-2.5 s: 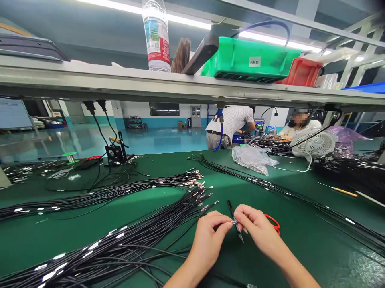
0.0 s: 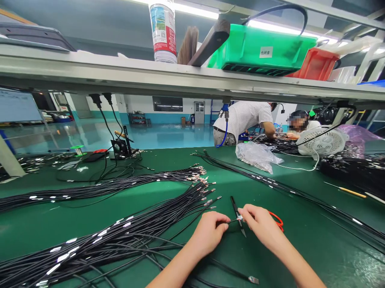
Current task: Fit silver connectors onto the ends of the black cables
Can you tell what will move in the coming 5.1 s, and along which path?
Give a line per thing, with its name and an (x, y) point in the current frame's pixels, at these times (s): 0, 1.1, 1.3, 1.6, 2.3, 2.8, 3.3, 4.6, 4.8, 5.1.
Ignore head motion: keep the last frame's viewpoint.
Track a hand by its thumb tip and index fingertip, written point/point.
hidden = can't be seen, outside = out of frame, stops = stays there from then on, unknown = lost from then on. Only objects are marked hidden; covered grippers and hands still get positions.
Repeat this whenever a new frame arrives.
black cable with silver connector: (232, 221) (237, 253) (237, 253) (237, 253) (237, 253) (237, 253) (237, 253) (237, 253) (237, 253) hidden
black cable with silver connector: hidden (226, 211) (231, 216) (237, 214) (238, 216) (238, 218) (238, 218) (235, 218) (232, 229) hidden
left hand: (230, 228)/(235, 226) (211, 221)/(215, 220) (229, 224)/(231, 222) (236, 218)/(241, 218) (237, 214)/(238, 226) (242, 220)/(243, 220) (243, 221)/(244, 224) (236, 223)/(236, 222) (227, 229)/(232, 234) (234, 272)/(237, 279)
right hand: (239, 212)/(249, 227) (238, 205)/(240, 219) (239, 203)/(240, 215) (246, 202)/(242, 210) (245, 207)/(251, 224) (242, 207)/(252, 223) (241, 206)/(251, 223) (239, 206)/(248, 221) (237, 211)/(248, 223) (234, 218)/(238, 226)

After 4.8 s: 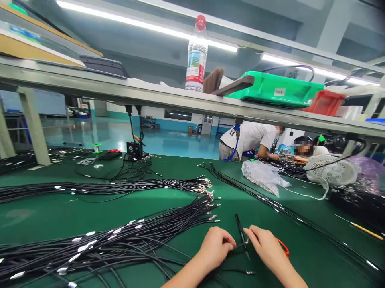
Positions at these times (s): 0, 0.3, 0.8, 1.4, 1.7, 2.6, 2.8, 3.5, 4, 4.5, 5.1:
black cable with silver connector: hidden hidden (208, 218) (223, 239) (229, 239) (229, 237) (229, 237) (227, 235) (227, 235) stops
left hand: (234, 245)/(238, 251) outside (206, 226)/(209, 223) (218, 239)/(221, 240) (232, 243)/(233, 247) (231, 239)/(231, 240) (231, 239)/(230, 241) (230, 239)/(229, 236) (231, 236)/(229, 242) (233, 240)/(230, 241) (231, 236)/(229, 240)
right hand: (244, 228)/(254, 242) (240, 234)/(244, 244) (232, 274)/(225, 273) (234, 236)/(235, 246) (235, 234)/(238, 247) (236, 235)/(240, 249) (236, 231)/(240, 249) (234, 234)/(234, 244) (236, 233)/(240, 247) stops

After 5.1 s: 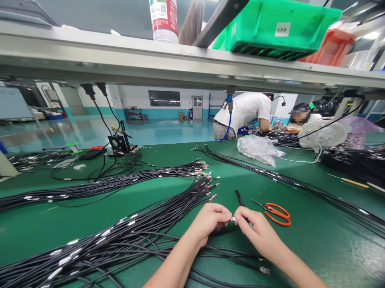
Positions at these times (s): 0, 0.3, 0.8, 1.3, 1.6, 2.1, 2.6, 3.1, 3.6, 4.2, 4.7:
black cable with silver connector: (230, 219) (230, 219) (229, 219) (230, 219) (230, 218) (230, 218) (230, 219) (223, 236) (198, 243) hidden hidden
left hand: (233, 217)/(231, 221) (232, 217)/(230, 221) (231, 217)/(229, 221) (232, 222)/(232, 221) (233, 222)/(231, 221) (232, 220)/(231, 220) (234, 223)/(233, 224) (222, 231)/(223, 235) (119, 261)/(129, 237) (108, 230)/(104, 233) (188, 246)/(189, 232)
right hand: (237, 216)/(242, 228) (237, 216)/(242, 228) (237, 214)/(241, 227) (237, 214)/(242, 227) (237, 213)/(241, 226) (236, 214)/(241, 227) (235, 214)/(238, 225) (232, 238)/(234, 242) (217, 242)/(208, 243) outside (237, 249)/(232, 257)

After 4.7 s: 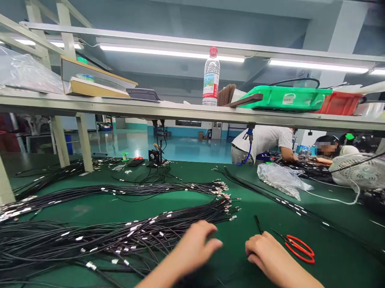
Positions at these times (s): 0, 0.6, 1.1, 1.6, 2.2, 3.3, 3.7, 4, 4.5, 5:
black cable with silver connector: hidden (249, 238) (254, 239) (254, 238) (252, 239) (251, 240) (247, 235) (242, 231) (245, 238) (242, 247)
orange-handled scissors: (295, 246) (295, 246) (295, 246) (295, 246) (295, 246) (295, 246) (295, 246) (293, 244) (289, 246) (267, 253)
left hand: (217, 241)/(217, 233) (258, 240)/(252, 246) (259, 240)/(258, 248) (257, 238)/(255, 247) (256, 238)/(254, 246) (253, 239)/(252, 243) (252, 238)/(247, 240) (246, 235)/(241, 236) (249, 241)/(244, 244) (244, 248)/(243, 248)
right hand: (256, 259)/(252, 265) (251, 233)/(259, 245) (256, 232)/(263, 246) (255, 232)/(263, 247) (255, 232)/(261, 246) (253, 232)/(261, 249) (265, 220)/(266, 230) (299, 235)/(294, 239) (299, 246)/(291, 245) (263, 251)/(260, 246)

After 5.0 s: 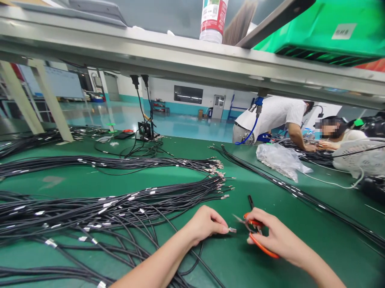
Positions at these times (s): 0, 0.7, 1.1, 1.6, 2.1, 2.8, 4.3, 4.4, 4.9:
black cable with silver connector: (229, 230) (229, 232) (229, 233) (229, 234) (230, 234) (227, 220) (240, 229) stops
orange-handled scissors: (255, 234) (253, 238) (253, 239) (253, 240) (253, 240) (274, 219) (284, 224) stops
left hand: (231, 232)/(230, 231) (230, 236)/(230, 231) (230, 237)/(229, 233) (232, 237)/(230, 233) (232, 238)/(230, 233) (231, 225)/(228, 223) (244, 230)/(240, 236) (244, 231)/(239, 236) (245, 234)/(241, 230)
right hand: (252, 235)/(249, 229) (254, 241)/(252, 244) (253, 241)/(256, 246) (254, 242)/(252, 247) (255, 243)/(257, 248) (275, 217)/(273, 219) (244, 224)/(257, 241) (244, 224)/(256, 241) (245, 220)/(256, 238)

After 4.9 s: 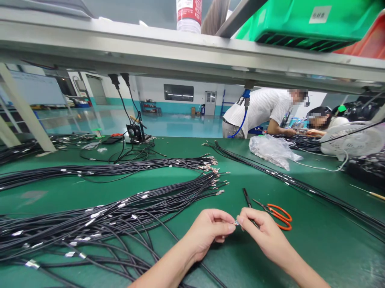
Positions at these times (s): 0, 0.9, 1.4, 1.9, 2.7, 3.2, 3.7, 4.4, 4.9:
black cable with silver connector: hidden hidden hidden hidden hidden (211, 196) (221, 218) (232, 224) (232, 222)
left hand: (238, 230)/(235, 226) (241, 228)/(242, 235) (236, 226)/(235, 222) (238, 228)/(235, 225) outside (199, 211)/(208, 202) (207, 216)/(209, 217) (234, 228)/(240, 231) (234, 227)/(238, 230)
right hand: (238, 215)/(250, 232) (237, 212)/(249, 227) (238, 212)/(247, 227) (238, 215)/(247, 230) (238, 221)/(243, 231) (235, 278)/(230, 287) (236, 231)/(235, 242) (238, 217)/(244, 230) (237, 216)/(246, 231)

